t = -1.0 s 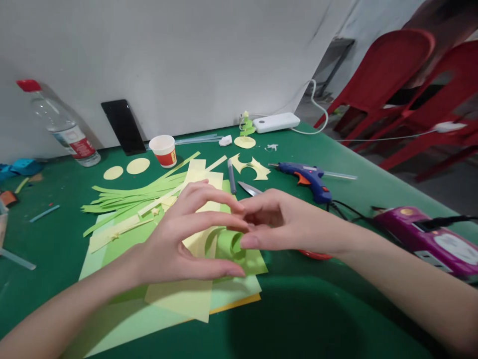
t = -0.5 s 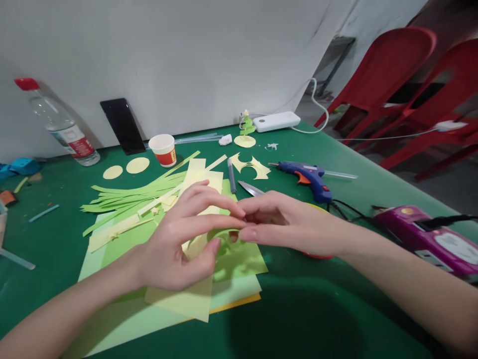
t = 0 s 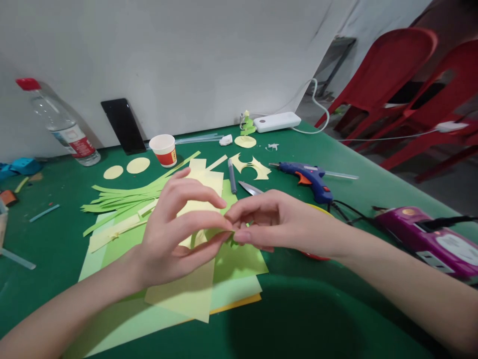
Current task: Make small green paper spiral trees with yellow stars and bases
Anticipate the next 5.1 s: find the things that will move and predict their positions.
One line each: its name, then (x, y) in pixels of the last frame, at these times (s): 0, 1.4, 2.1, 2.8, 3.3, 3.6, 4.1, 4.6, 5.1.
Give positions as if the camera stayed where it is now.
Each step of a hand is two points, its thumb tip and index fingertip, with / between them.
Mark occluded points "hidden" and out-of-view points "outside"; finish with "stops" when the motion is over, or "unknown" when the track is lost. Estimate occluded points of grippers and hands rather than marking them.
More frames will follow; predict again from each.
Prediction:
curled green paper strip: (228, 237) (229, 220) (227, 225) (230, 219) (221, 247) (228, 246) (242, 241) (234, 238) (240, 201)
left hand: (222, 223)/(232, 232) (224, 223)/(227, 229) (219, 228)/(221, 239) (226, 224)/(232, 231) (238, 251)/(248, 241) (237, 248)/(241, 243) (231, 243)/(239, 249) (225, 237)/(229, 247) (237, 239)/(238, 214)
right hand: (227, 244)/(223, 240) (230, 248)/(228, 233) (224, 264)/(233, 242) (230, 231)/(228, 226) (232, 260)/(237, 253) (243, 274)/(231, 251) (234, 262)/(229, 243) (230, 245)/(230, 230) (237, 232)/(226, 235)

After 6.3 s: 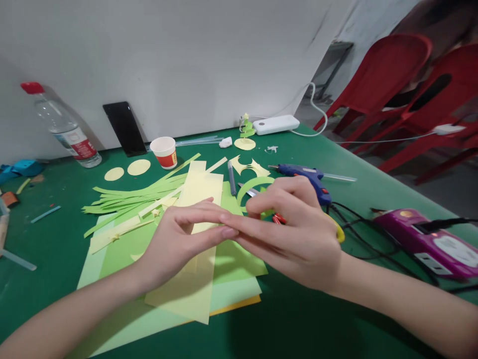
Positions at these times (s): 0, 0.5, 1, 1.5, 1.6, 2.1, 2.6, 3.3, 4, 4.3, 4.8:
curled green paper strip: (246, 191) (254, 197) (264, 238) (269, 230) (267, 226) (268, 230) (257, 249) (241, 240) (235, 253) (234, 251) (225, 249)
left hand: (239, 234)/(247, 234) (239, 241)/(236, 235) (246, 257)/(236, 257) (244, 252)/(247, 244) (246, 261)/(252, 253) (247, 259)/(232, 251) (241, 247)/(254, 255) (227, 243)/(237, 238) (231, 254)/(226, 251) (227, 254)/(226, 254) (230, 259)/(215, 250)
right hand: (234, 221)/(224, 220) (234, 225)/(228, 228) (233, 231)/(226, 242) (233, 231)/(223, 235) (231, 233)/(222, 243) (232, 230)/(223, 237) (234, 233)/(226, 239) (225, 235)/(215, 234) (221, 244)/(217, 245) (224, 244)/(218, 240) (219, 246)/(221, 234)

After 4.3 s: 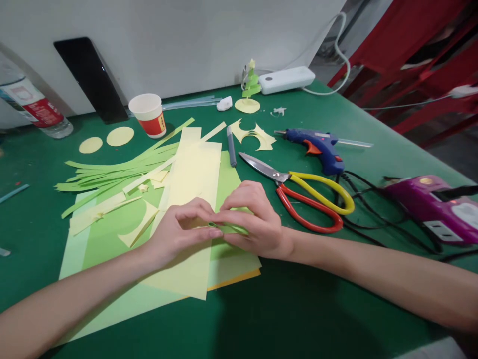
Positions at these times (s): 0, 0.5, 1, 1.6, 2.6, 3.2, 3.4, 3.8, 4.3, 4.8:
curled green paper strip: (232, 229) (221, 227) (217, 232) (215, 235) (212, 227) (211, 228) (209, 228) (211, 235) stops
left hand: (223, 233)/(222, 233) (227, 238)/(209, 229) (228, 243)/(206, 230) (229, 244)/(211, 234) (229, 243)/(224, 238) (228, 243)/(217, 239) (225, 243)/(226, 240) (226, 244)/(211, 234) (224, 248)/(223, 241) (224, 247)/(220, 243)
right hand: (219, 222)/(212, 218) (214, 225)/(217, 210) (216, 227)/(219, 226) (217, 227)/(216, 231) (220, 231)/(219, 235) (219, 230)/(216, 233) (220, 233)/(212, 229) (213, 226)/(212, 227) (221, 233)/(213, 229) (217, 231)/(213, 230)

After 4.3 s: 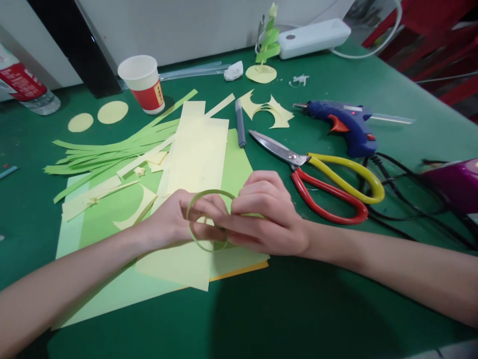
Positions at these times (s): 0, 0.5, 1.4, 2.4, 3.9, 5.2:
curled green paper strip: (209, 220) (211, 223) (211, 248) (228, 261) (209, 246) (207, 234)
left hand: (228, 240)/(227, 233) (228, 239)/(224, 235) (228, 233)/(230, 225) (235, 241)/(223, 218) (225, 224)/(236, 196) (228, 231)/(238, 201)

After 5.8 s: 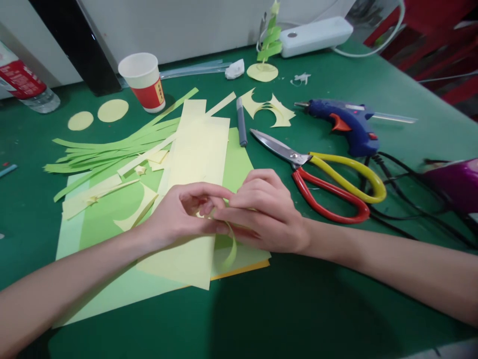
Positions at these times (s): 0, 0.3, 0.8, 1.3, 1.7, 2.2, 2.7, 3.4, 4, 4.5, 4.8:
curled green paper strip: (230, 242) (227, 242) (225, 236) (231, 240) (231, 236) (229, 220) (216, 224) (214, 219) (216, 206) (215, 193) (220, 187)
left hand: (229, 233)/(237, 202) (229, 230)/(238, 200) (224, 226)/(236, 198) (232, 240)/(239, 210) (231, 238)/(235, 204) (226, 221)/(236, 196) (226, 237)/(236, 205) (231, 230)/(236, 190) (203, 190)/(215, 170) (207, 189)/(217, 177) (217, 198)/(217, 176)
right hand: (217, 218)/(215, 214) (219, 218)/(216, 214) (223, 215)/(217, 213) (221, 219)/(217, 219) (220, 215)/(214, 217) (226, 209)/(219, 213) (216, 219)/(216, 218) (237, 196)/(229, 193) (231, 180)/(226, 178) (222, 201)/(223, 201) (228, 191)/(228, 188)

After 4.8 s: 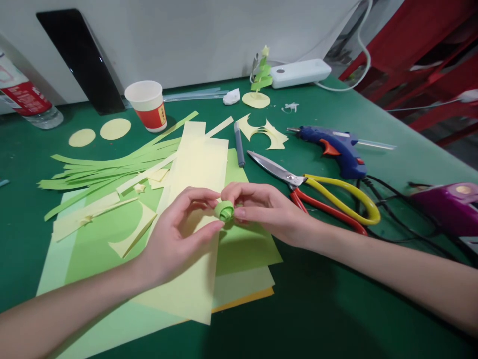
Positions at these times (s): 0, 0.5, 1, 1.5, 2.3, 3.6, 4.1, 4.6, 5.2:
curled green paper strip: (225, 211) (224, 220) (226, 212) (228, 214) (222, 214) (209, 179) (245, 244) (279, 204) (242, 260)
left hand: (221, 221)/(221, 199) (225, 230)/(237, 216) (218, 229)/(222, 230) (226, 227)/(223, 225) (220, 224)/(218, 225) (187, 186)/(195, 182) (214, 237)/(219, 257) (203, 215)/(213, 224) (209, 233)/(231, 230)
right hand: (232, 215)/(232, 212) (227, 232)/(222, 225) (229, 225)/(231, 225) (227, 225)/(231, 226) (228, 221)/(231, 222) (261, 170)/(272, 183) (239, 257)/(216, 241) (277, 208)/(288, 194) (242, 246)/(244, 244)

